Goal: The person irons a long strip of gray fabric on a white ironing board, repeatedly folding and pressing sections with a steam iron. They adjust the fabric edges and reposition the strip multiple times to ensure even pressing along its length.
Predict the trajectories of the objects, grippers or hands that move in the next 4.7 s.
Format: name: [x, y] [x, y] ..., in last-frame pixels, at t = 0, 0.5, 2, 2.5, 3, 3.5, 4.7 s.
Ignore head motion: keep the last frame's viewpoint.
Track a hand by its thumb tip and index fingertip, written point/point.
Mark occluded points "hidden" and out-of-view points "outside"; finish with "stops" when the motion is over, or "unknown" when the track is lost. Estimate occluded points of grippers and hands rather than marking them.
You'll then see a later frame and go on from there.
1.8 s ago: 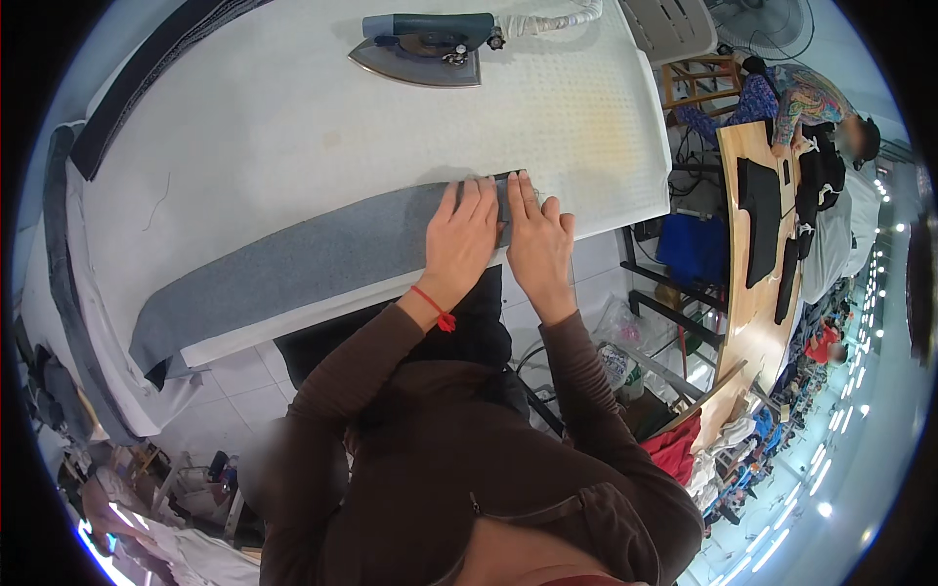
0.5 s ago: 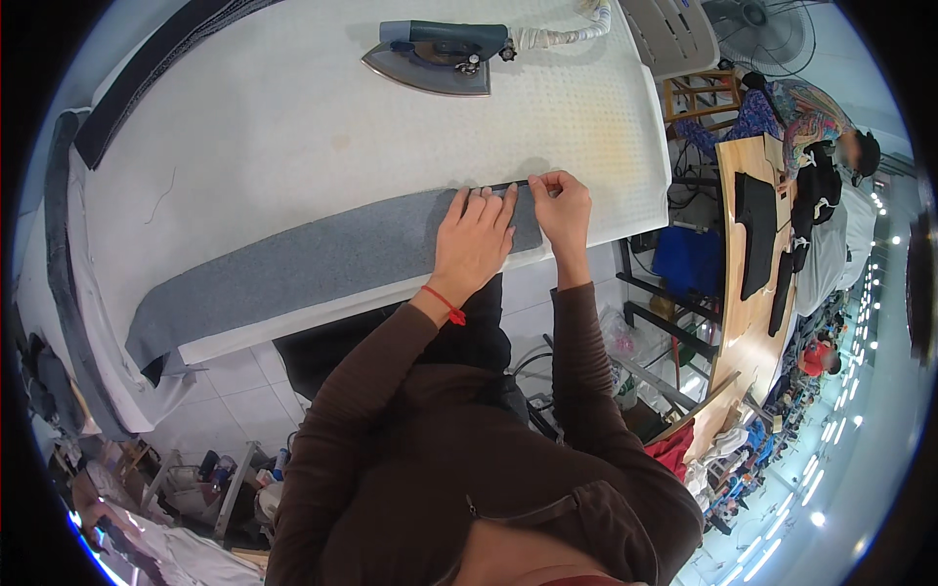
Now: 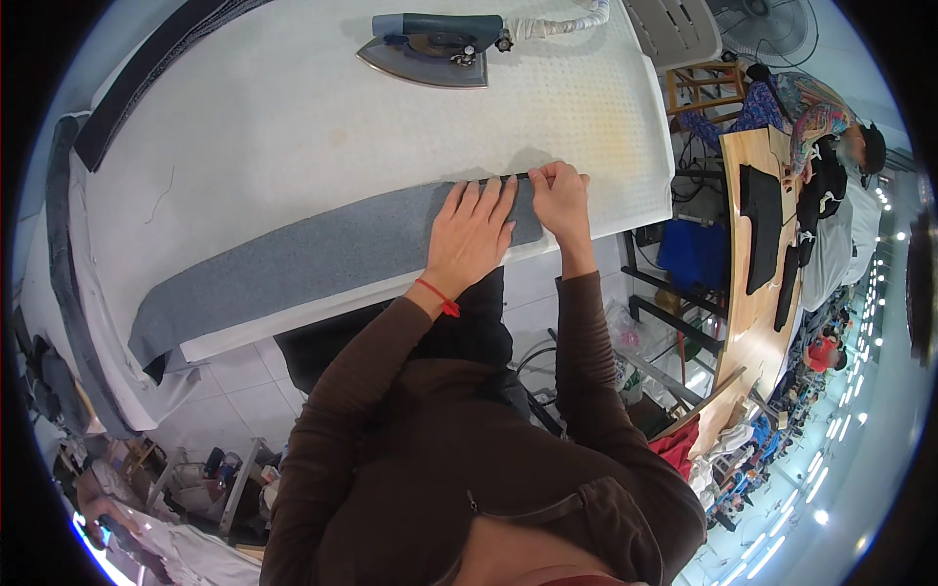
left hand: [511, 224]/[513, 179] [509, 224]/[510, 176] [455, 203]/[472, 187] [455, 209]/[469, 192] [456, 204]/[478, 190] [458, 204]/[479, 190] [460, 202]/[485, 186]

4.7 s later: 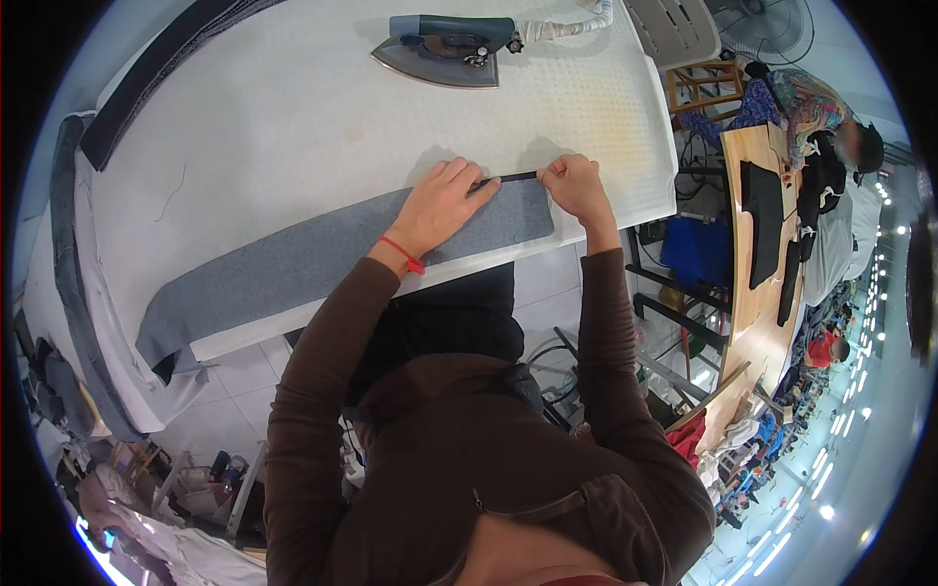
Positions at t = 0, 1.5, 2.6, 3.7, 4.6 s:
steam iron: [446, 53] [446, 53] [446, 53] [446, 53] [544, 110]
left hand: [473, 198]/[497, 182] [482, 198]/[513, 175] [491, 211]/[513, 174] [495, 211]/[519, 170] [501, 209]/[525, 166]
right hand: [538, 173]/[549, 181] [534, 173]/[546, 179] [538, 173]/[549, 176] [539, 100]/[549, 94] [534, 79]/[566, 89]

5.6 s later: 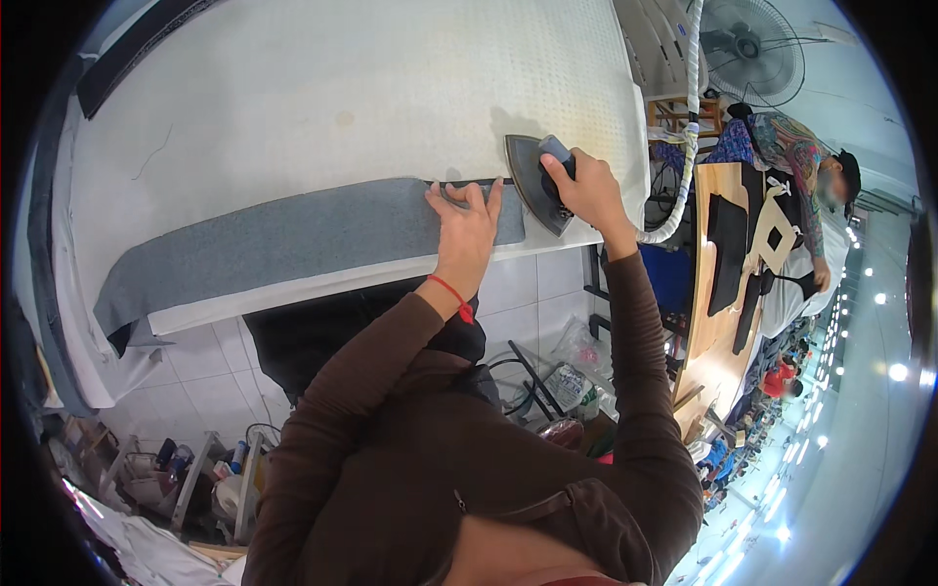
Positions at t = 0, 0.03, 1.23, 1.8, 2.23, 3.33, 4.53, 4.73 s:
steam iron: [545, 179] [545, 180] [532, 183] [532, 180] [526, 179] [506, 183] stops
left hand: [471, 216]/[497, 181] [470, 216]/[497, 179] [443, 225]/[453, 189] [434, 238]/[445, 190] [429, 230]/[443, 191] [416, 214]/[433, 192] [395, 189]/[397, 181] [390, 198]/[394, 192]
right hand: [541, 156]/[567, 174] [540, 157]/[566, 174] [531, 175]/[554, 173] [529, 186]/[552, 175] [523, 191]/[549, 177] [506, 200]/[534, 180] [497, 200]/[526, 180] [495, 200]/[524, 179]

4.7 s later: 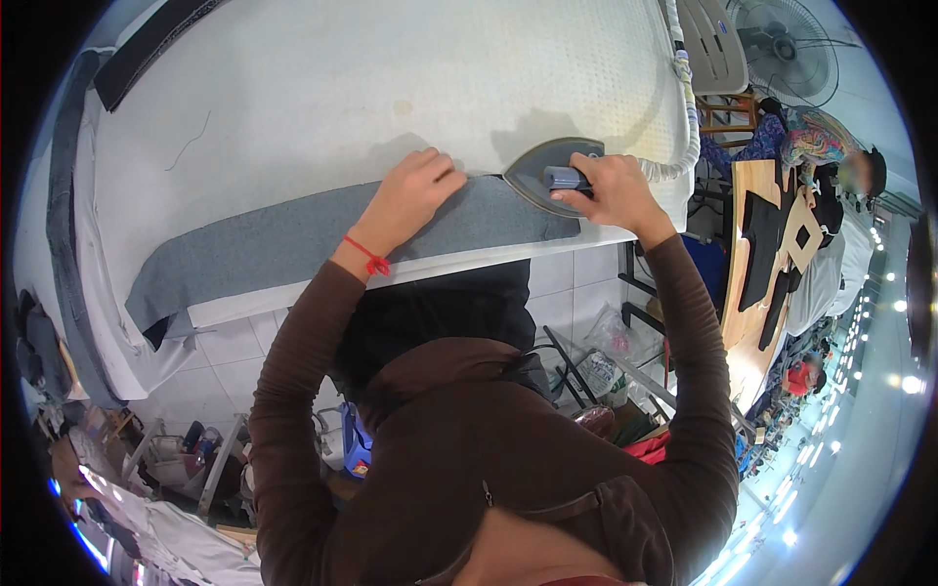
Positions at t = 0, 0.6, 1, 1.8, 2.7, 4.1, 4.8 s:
steam iron: [557, 176] [543, 175] [539, 179] [526, 176] [505, 176] [483, 180] [479, 179]
long gray fabric strip: [333, 229] [331, 229] [328, 230] [306, 233] [293, 238] [273, 245] [255, 242]
left hand: [448, 189]/[453, 184] [441, 196]/[452, 185] [442, 202]/[451, 190] [414, 199]/[426, 185] [399, 208]/[414, 191] [369, 213]/[381, 193] [350, 208]/[353, 195]
right hand: [553, 194]/[580, 174] [539, 195]/[568, 173] [535, 198]/[566, 178] [519, 200]/[552, 176] [500, 198]/[533, 172] [478, 205]/[509, 178] [472, 202]/[505, 177]

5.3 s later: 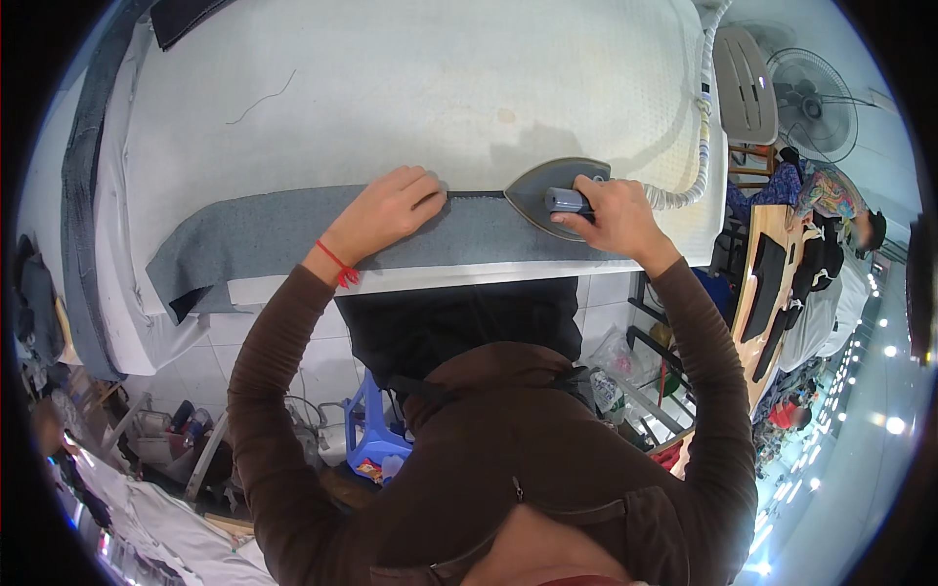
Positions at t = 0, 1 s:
steam iron: [561, 198] [537, 195]
long gray fabric strip: [328, 220] [309, 224]
left hand: [423, 210]/[440, 195] [405, 204]/[427, 186]
right hand: [554, 216]/[584, 199] [527, 217]/[561, 196]

